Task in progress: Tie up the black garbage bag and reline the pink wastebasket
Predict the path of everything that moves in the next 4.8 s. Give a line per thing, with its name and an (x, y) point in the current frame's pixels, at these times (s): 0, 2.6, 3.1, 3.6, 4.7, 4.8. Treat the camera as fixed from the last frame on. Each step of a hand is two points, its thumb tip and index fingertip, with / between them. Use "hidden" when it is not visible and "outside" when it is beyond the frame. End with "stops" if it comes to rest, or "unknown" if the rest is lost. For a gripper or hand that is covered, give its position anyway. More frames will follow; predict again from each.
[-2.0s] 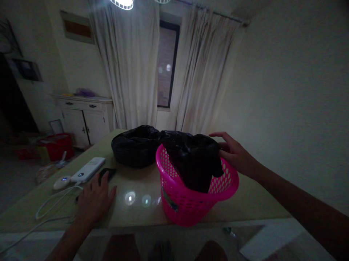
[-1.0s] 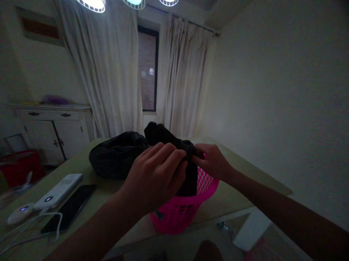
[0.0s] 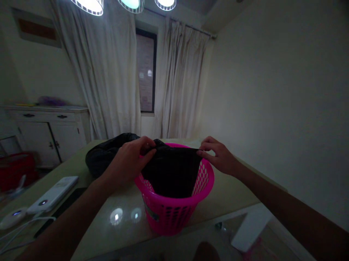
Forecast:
black garbage bag with trash: (172, 170) hidden (173, 186) (180, 172) (187, 153) (187, 153)
pink plastic wastebasket: (173, 200) hidden hidden hidden (181, 176) (181, 176)

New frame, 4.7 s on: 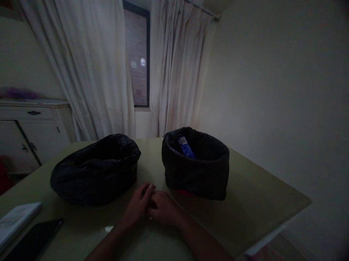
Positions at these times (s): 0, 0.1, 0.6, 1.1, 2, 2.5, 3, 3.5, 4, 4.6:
left hand: (152, 184)/(155, 187) (157, 188)/(161, 191) (160, 192)/(165, 191) (161, 192)/(165, 192) (151, 181)/(153, 180) (154, 185)/(155, 188) (154, 189)/(154, 191) (155, 192)/(152, 194) (156, 194)/(153, 196) (157, 198)/(152, 199)
right hand: (144, 210)/(141, 206) (148, 211)/(139, 204) (150, 210)/(141, 205) (149, 210)/(141, 202) (151, 189)/(152, 190) (151, 186)/(156, 184) (151, 190)/(156, 189) (150, 197)/(155, 196) (152, 199)/(156, 199) (155, 202)/(158, 201)

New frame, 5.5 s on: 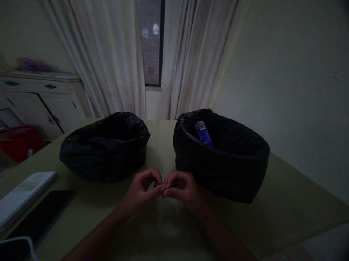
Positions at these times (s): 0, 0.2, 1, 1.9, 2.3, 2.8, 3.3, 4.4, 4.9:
pink plastic wastebasket: hidden hidden hidden hidden hidden hidden hidden (202, 192) (234, 231)
left hand: (166, 187)/(160, 187) (166, 185)/(159, 185) (168, 189)/(162, 191) (164, 184)/(162, 185) (166, 186)/(160, 187) (162, 186)/(161, 185) (159, 183)/(161, 185) (166, 183)/(169, 183) (190, 183)/(197, 181)
right hand: (162, 196)/(167, 190) (161, 192)/(167, 187) (165, 198)/(168, 193) (157, 190)/(165, 184) (159, 198)/(166, 190) (161, 192)/(164, 191) (162, 190)/(165, 188) (209, 206)/(204, 203) (284, 240)/(259, 225)

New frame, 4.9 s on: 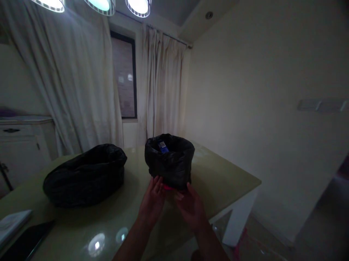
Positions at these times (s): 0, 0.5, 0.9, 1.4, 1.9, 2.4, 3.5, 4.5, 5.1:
black garbage bag with trash: (170, 161) (175, 173) (170, 165) (168, 170) (164, 172) (159, 157) (148, 159) (151, 164) (153, 164)
pink plastic wastebasket: (170, 188) (171, 194) (172, 202) (145, 209) stops
right hand: (187, 183)/(184, 185) (181, 204)/(170, 207) (204, 176)/(203, 194) (201, 168)/(203, 182) (165, 135)/(167, 140) (194, 123)/(191, 121) (182, 140)/(176, 131) (141, 155)/(140, 157) (183, 142)/(184, 140)

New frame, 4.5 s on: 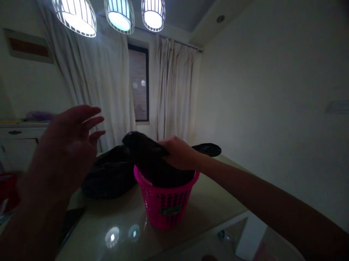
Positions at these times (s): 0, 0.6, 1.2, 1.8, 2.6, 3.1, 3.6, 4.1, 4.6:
black garbage bag with trash: (165, 165) (165, 165) (167, 167) (161, 169) (159, 171) (156, 172) (158, 172) (158, 170) (154, 166)
right hand: (157, 156)/(156, 158) (194, 146)/(195, 144) (175, 141)/(172, 141) (159, 166)/(158, 164) (156, 149)/(155, 148) (156, 160)/(152, 160) (152, 164)/(153, 161) (181, 154)/(184, 159) (161, 180)/(155, 164)

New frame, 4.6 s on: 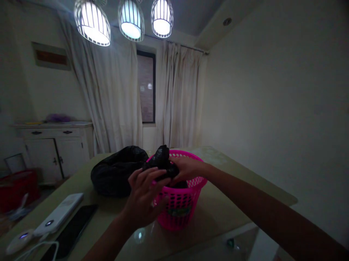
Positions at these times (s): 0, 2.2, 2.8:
black garbage bag with trash: (165, 167) (223, 183) (224, 186)
empty black garbage bag: (118, 171) hidden (168, 136)
right hand: (170, 181)/(165, 166) (209, 173)/(214, 161) (188, 132)/(183, 123)

